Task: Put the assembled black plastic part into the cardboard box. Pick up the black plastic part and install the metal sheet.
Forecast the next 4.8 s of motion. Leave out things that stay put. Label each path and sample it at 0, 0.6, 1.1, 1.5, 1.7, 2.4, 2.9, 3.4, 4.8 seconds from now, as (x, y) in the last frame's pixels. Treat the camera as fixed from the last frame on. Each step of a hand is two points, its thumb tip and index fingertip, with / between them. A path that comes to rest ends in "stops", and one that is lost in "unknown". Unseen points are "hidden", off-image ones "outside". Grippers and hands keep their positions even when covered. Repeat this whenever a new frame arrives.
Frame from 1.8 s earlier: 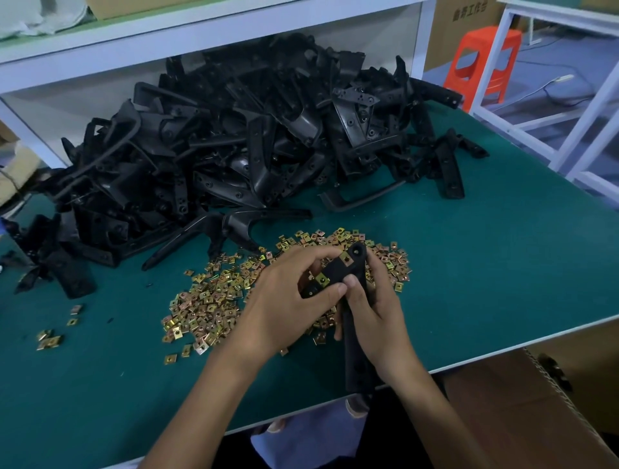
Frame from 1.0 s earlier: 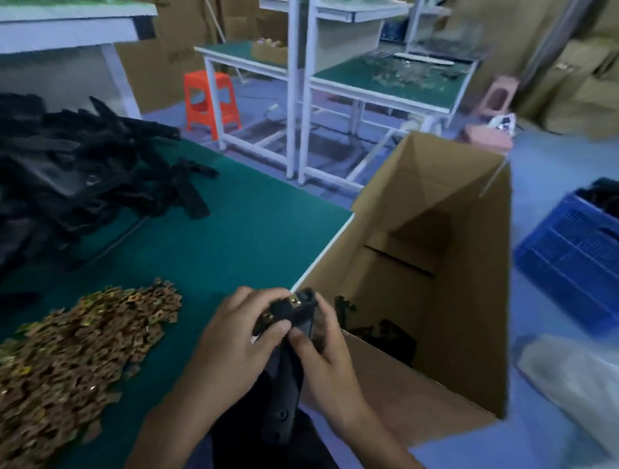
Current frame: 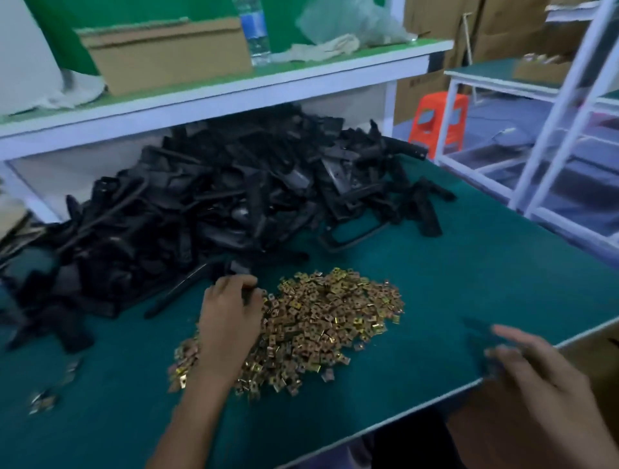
black L-shaped plastic part: (259, 261) (261, 264) (238, 251) (297, 288) (310, 314) (339, 341) (335, 348) (332, 350) (326, 347)
small brass metal clip: hidden hidden hidden hidden hidden hidden (250, 273) (275, 281) (309, 310)
left hand: (257, 293)/(254, 284) (256, 270)/(231, 264) (231, 259)/(225, 261) (281, 270)/(270, 265) (333, 295)/(319, 281) (239, 284)/(242, 282) (243, 270)/(251, 276) (274, 284)/(280, 276) (307, 307)/(315, 304)
right hand: (501, 350)/(492, 333) (393, 339)/(381, 332) (376, 342)/(365, 334) (361, 310)/(375, 267) (308, 350)/(318, 278) (313, 338)/(324, 349) (313, 337)/(318, 353) (311, 340)/(318, 353) (315, 332)/(318, 356)

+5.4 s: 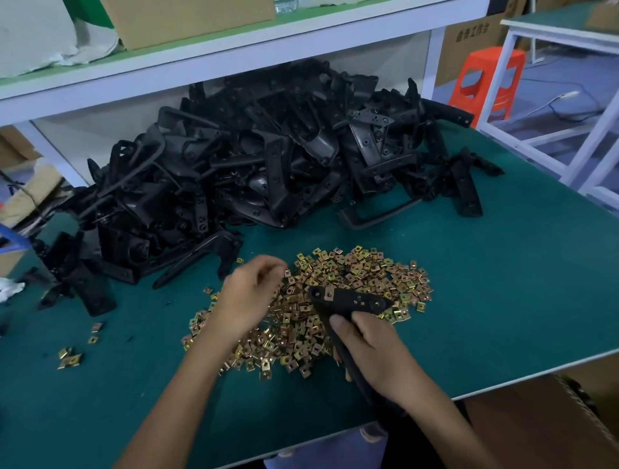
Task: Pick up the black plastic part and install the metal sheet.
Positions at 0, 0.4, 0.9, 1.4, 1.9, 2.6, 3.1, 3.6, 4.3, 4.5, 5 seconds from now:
black L-shaped plastic part: (340, 327) (342, 327) (343, 329) (345, 334) (344, 337) (345, 334) (346, 333) (347, 334) (551, 410) outside hidden
small brass metal clip: (330, 292) (330, 293) (327, 294) hidden hidden (326, 298) (328, 297) (338, 295) (549, 351) outside hidden
small brass metal clip: hidden hidden (312, 245) (359, 284) (360, 290) (356, 302) (358, 300) (369, 299) (600, 381) outside hidden
left hand: (282, 266)/(291, 265) (282, 261)/(285, 262) (311, 242)/(320, 245) (357, 281)/(367, 281) (357, 289)/(365, 289) (363, 317)/(367, 297) (365, 314)/(361, 294) (355, 315)/(347, 290) (560, 387)/(579, 358) outside (571, 408)/(591, 387)
right hand: (333, 317)/(337, 340) (333, 318)/(336, 339) (332, 317)/(338, 342) (332, 317)/(336, 340) (333, 319)/(333, 339) (334, 317)/(333, 340) (336, 315)/(330, 336) (343, 310)/(336, 338) (540, 422)/(537, 403) outside outside

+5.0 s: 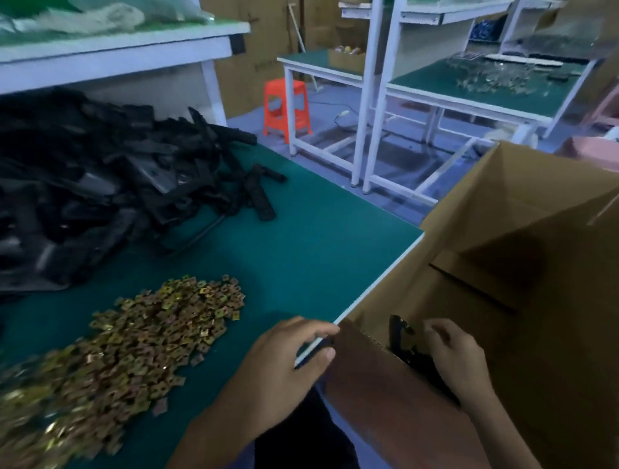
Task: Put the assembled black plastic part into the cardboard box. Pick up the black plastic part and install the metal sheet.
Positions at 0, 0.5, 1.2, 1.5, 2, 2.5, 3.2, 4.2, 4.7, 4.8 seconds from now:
black L-shaped plastic part: (189, 240) (189, 240) (192, 288) (181, 353) (171, 368) (160, 383) (155, 387) (151, 387) stops
small brass metal clip: hidden hidden hidden hidden (114, 284) (85, 318) (95, 336) (104, 351) (109, 354) (109, 353)
left hand: (331, 348)/(339, 327) (173, 359)/(182, 341) (110, 306)/(120, 302) (142, 285)/(144, 287) (106, 280)/(123, 278) (85, 322)/(94, 314) (96, 335)/(109, 319) (99, 350)/(113, 340) (122, 371)/(122, 338) (122, 370)/(121, 339)
right hand: (426, 329)/(420, 325) (191, 248)/(179, 226) (168, 295)/(178, 311) (154, 348)/(150, 362) (142, 368)/(149, 390) (135, 378)/(161, 395) (135, 382)/(151, 395) (129, 379)/(130, 398) (131, 375)/(128, 400) (132, 374)/(128, 399)

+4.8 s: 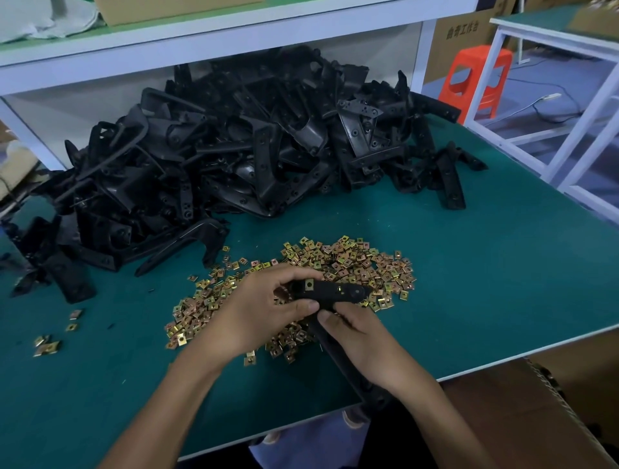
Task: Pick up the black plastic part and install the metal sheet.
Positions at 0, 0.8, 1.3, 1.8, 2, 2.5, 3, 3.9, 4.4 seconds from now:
small brass metal clip: hidden hidden hidden hidden hidden (333, 248) (341, 275) (340, 280) (337, 280)
left hand: (316, 302)/(324, 277) (309, 305)/(315, 287) (305, 292)/(313, 291) (302, 232)/(304, 230) (305, 234)/(306, 238) (329, 252)/(342, 246) (333, 274)/(348, 272) (336, 280)/(353, 279) (333, 279)/(348, 280)
right hand: (320, 309)/(312, 327) (318, 308)/(311, 330) (316, 314)/(312, 333) (319, 313)/(323, 339) (318, 312)/(323, 337) (316, 314)/(331, 338) (318, 313)/(326, 336) stops

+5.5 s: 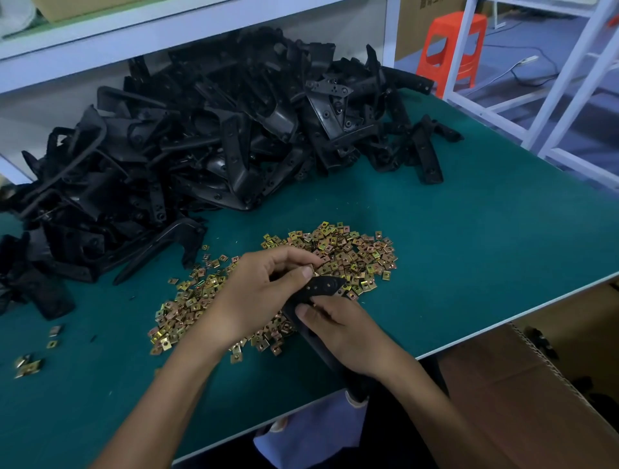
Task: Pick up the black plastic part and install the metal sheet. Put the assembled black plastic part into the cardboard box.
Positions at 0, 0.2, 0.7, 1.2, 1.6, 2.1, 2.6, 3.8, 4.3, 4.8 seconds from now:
black L-shaped plastic part: (305, 315) (305, 317) (308, 316) (308, 316) (310, 313) (317, 303) outside hidden hidden hidden
black L-shaped plastic part: (426, 156) (426, 156) (426, 156) (426, 156) (426, 156) (426, 156) (426, 156) hidden hidden (362, 282)
black L-shaped plastic part: (354, 135) (354, 135) (354, 135) (354, 135) (354, 135) (354, 135) hidden hidden (380, 194) (380, 194)
small brass metal clip: hidden hidden (283, 285) (285, 282) (294, 278) (298, 265) outside hidden hidden hidden
small brass metal clip: (312, 268) (315, 274) (314, 280) (315, 281) (326, 279) (332, 268) outside hidden hidden hidden
left hand: (308, 270)/(321, 263) (307, 272)/(321, 266) (321, 299)/(325, 271) (323, 296)/(317, 275) (308, 297)/(296, 275) (310, 284)/(302, 259) (414, 310)/(437, 295) unknown
right hand: (298, 304)/(311, 329) (297, 305)/(310, 331) (300, 301)/(304, 326) (298, 298)/(298, 319) (303, 296)/(302, 323) (315, 308)/(310, 292) outside unknown

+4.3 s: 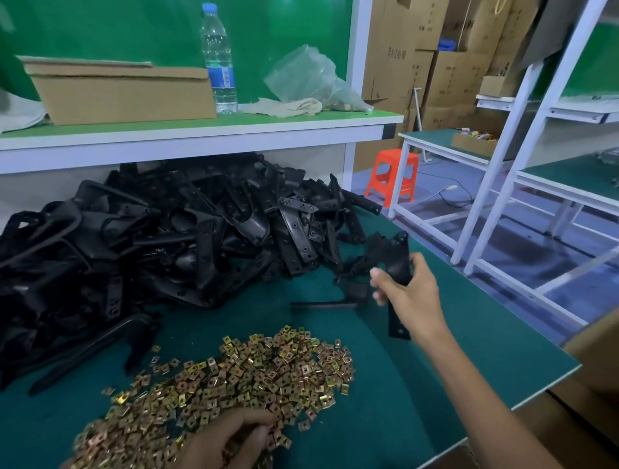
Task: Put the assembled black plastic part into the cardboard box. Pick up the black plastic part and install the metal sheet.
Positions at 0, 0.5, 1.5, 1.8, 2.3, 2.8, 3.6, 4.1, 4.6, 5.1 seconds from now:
black L-shaped plastic part: hidden (321, 398) (291, 409) (287, 412) (284, 419) (284, 420) (277, 421) stops
small brass metal clip: hidden hidden hidden hidden (218, 363) (207, 359) (224, 362) (226, 350) (251, 370) (251, 374)

